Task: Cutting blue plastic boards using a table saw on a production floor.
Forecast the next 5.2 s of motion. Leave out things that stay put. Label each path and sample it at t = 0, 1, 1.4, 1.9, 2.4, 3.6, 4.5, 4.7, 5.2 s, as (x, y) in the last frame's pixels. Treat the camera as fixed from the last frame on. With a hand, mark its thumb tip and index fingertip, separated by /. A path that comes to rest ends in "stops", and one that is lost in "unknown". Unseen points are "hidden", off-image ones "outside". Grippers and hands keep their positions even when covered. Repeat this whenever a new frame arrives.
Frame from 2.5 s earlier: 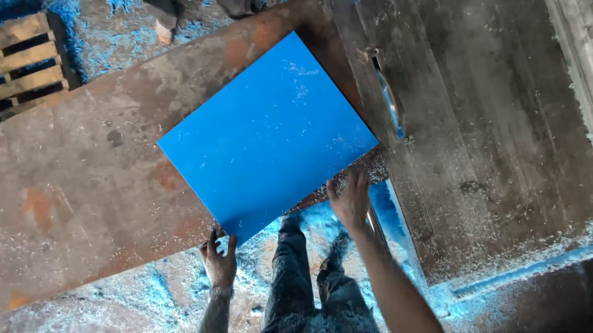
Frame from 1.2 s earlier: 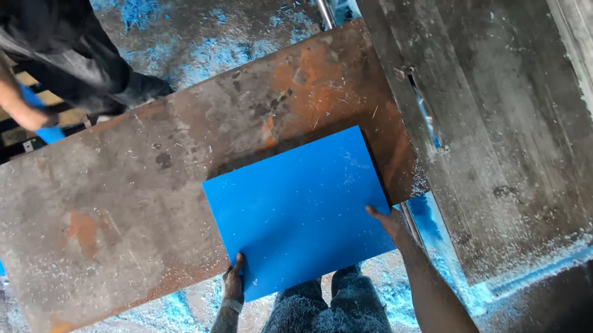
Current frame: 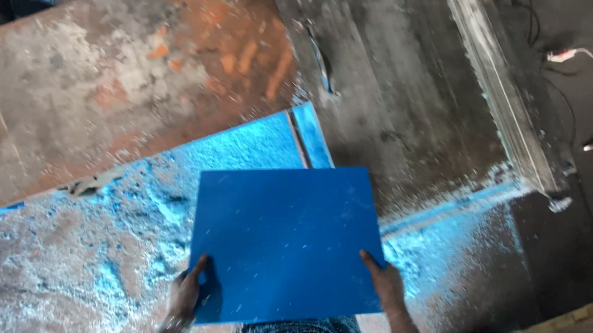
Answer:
blue plastic board: (285, 245) (440, 155) (418, 94) (392, 44) (407, 15) (394, 6) outside outside outside
left hand: (203, 258)/(204, 272) (345, 203)/(343, 212) (341, 161)/(330, 167) (324, 127)/(315, 137) (389, 128)/(366, 107) (386, 114)/(372, 86) (381, 108)/(366, 79) (378, 107)/(365, 77) (376, 96)/(359, 67)
right hand: (362, 252)/(371, 272) (483, 196)/(482, 207) (472, 151)/(466, 161) (451, 121)/(460, 139) (430, 124)/(437, 115) (403, 112)/(404, 80) (396, 106)/(397, 73) (394, 104)/(396, 71) (388, 93)/(391, 60)

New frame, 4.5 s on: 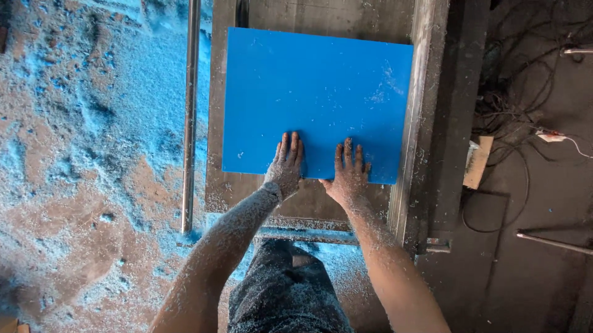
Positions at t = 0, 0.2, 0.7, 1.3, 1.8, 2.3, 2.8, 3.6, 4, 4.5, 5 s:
blue plastic board: (315, 105) (315, 103) (314, 85) (313, 51) (304, 23) (302, 8) outside outside outside stops
thin blue plastic strip: hidden hidden hidden hidden hidden hidden outside (206, 129) stops
left hand: (302, 177)/(298, 141) (300, 174)/(297, 139) (302, 163)/(297, 124) (300, 124)/(299, 92) (297, 97)/(294, 67) (296, 88)/(290, 49) (295, 66)/(288, 21) outside (330, 147)/(328, 130) unknown
right hand: (320, 180)/(339, 146) (319, 178)/(339, 144) (319, 163)/(339, 129) (321, 135)/(342, 97) (318, 111)/(339, 70) (315, 97)/(337, 57) (310, 164)/(324, 146) (300, 173)/(318, 155) (296, 175)/(315, 156) (266, 251)/(283, 245) outside

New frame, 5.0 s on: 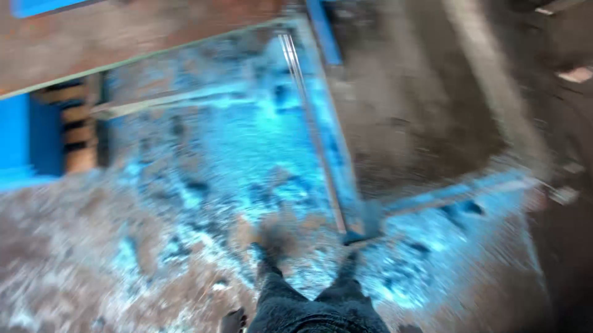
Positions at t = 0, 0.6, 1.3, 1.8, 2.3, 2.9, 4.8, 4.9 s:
long blue plastic board with white specks: (51, 6) (51, 6) (51, 6) (51, 6) (146, 139) (137, 118) hidden hidden
rusty metal sliding table: (130, 37) (130, 37) (130, 37) (78, 111) (104, 134) (175, 55) stops
right hand: (374, 296)/(376, 304) (247, 234)/(254, 243) (188, 174)/(194, 189) (184, 170)/(196, 184) (224, 196)/(235, 205) (252, 111)/(286, 112) (393, 80)/(403, 98) (404, 111)/(416, 132)

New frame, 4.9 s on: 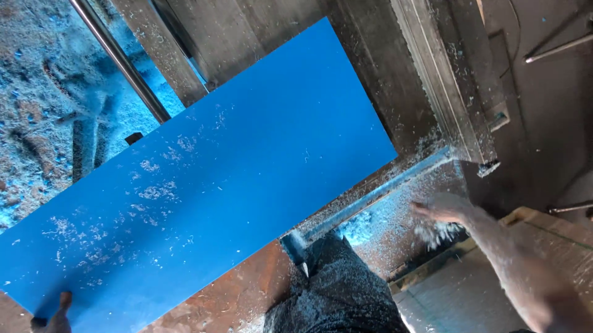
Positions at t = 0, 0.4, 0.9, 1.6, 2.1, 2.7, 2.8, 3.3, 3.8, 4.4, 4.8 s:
long blue plastic board with white specks: hidden (212, 188) (221, 183) (233, 176) (242, 160) (225, 163) (220, 163) (239, 152) (234, 149) (227, 139) (216, 138)
rusty metal sliding table: (204, 307) (204, 307) (204, 307) (204, 307) (204, 307) (64, 302) (68, 297) (50, 317) (51, 315) (50, 309) (64, 291)
right hand: (407, 195)/(416, 213) (394, 163)/(399, 164) (412, 148)/(410, 158) (422, 145)/(423, 150) (383, 165)/(407, 152) (334, 183)/(340, 150) (334, 183)/(340, 152) (338, 184)/(343, 152) (337, 177)/(341, 148) (332, 167)/(336, 136) (328, 161)/(333, 128)

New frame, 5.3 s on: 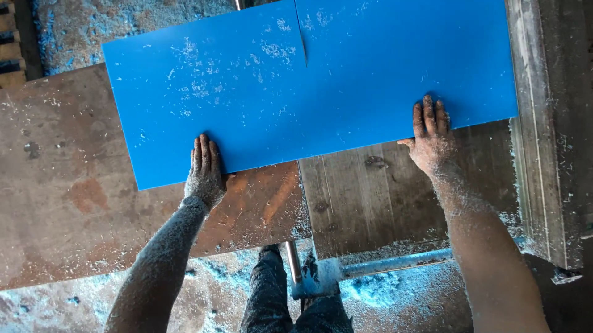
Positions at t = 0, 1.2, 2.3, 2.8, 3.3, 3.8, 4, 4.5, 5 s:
long blue plastic board with white specks: (310, 79) (211, 78) (167, 53) (142, 91) (124, 184) (168, 214) (162, 227) (207, 301) outside
rusty metal sliding table: (125, 168) (132, 157) (56, 144) stops
blue plastic board half: hidden (413, 73) outside outside outside hidden hidden hidden hidden
left hand: (235, 171)/(211, 143) (233, 156)/(208, 125) (125, 1)/outside (90, 44)/(69, 12) (77, 149)/(67, 122) (65, 268)/(83, 265) (45, 232)/(61, 218) (131, 308)/(139, 295) outside
right hand: (398, 141)/(418, 105) (403, 120)/(421, 83) (182, 169)/(185, 165) (147, 174)/(149, 183) (167, 241)/(171, 244) (183, 274)/(196, 260) (168, 292)/(185, 274) outside outside

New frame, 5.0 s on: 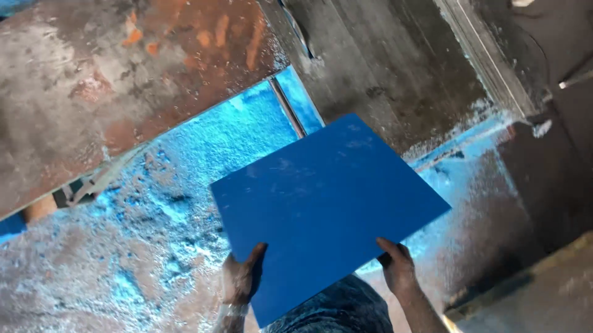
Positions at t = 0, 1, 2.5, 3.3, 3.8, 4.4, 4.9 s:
long blue plastic board with white specks: (324, 217) (356, 102) (361, 64) (348, 54) (333, 51) (333, 45) (328, 38)
left hand: (260, 243)/(259, 246) (330, 126)/(306, 138) (321, 95)/(299, 99) (366, 97)/(348, 79) (355, 97)/(336, 74) (351, 95)/(332, 71) (343, 86)/(327, 66)
right hand: (383, 241)/(377, 237) (401, 128)/(395, 139) (392, 112)/(406, 123) (377, 100)/(373, 71) (366, 95)/(361, 67) (362, 90)/(358, 62) (357, 86)/(353, 58)

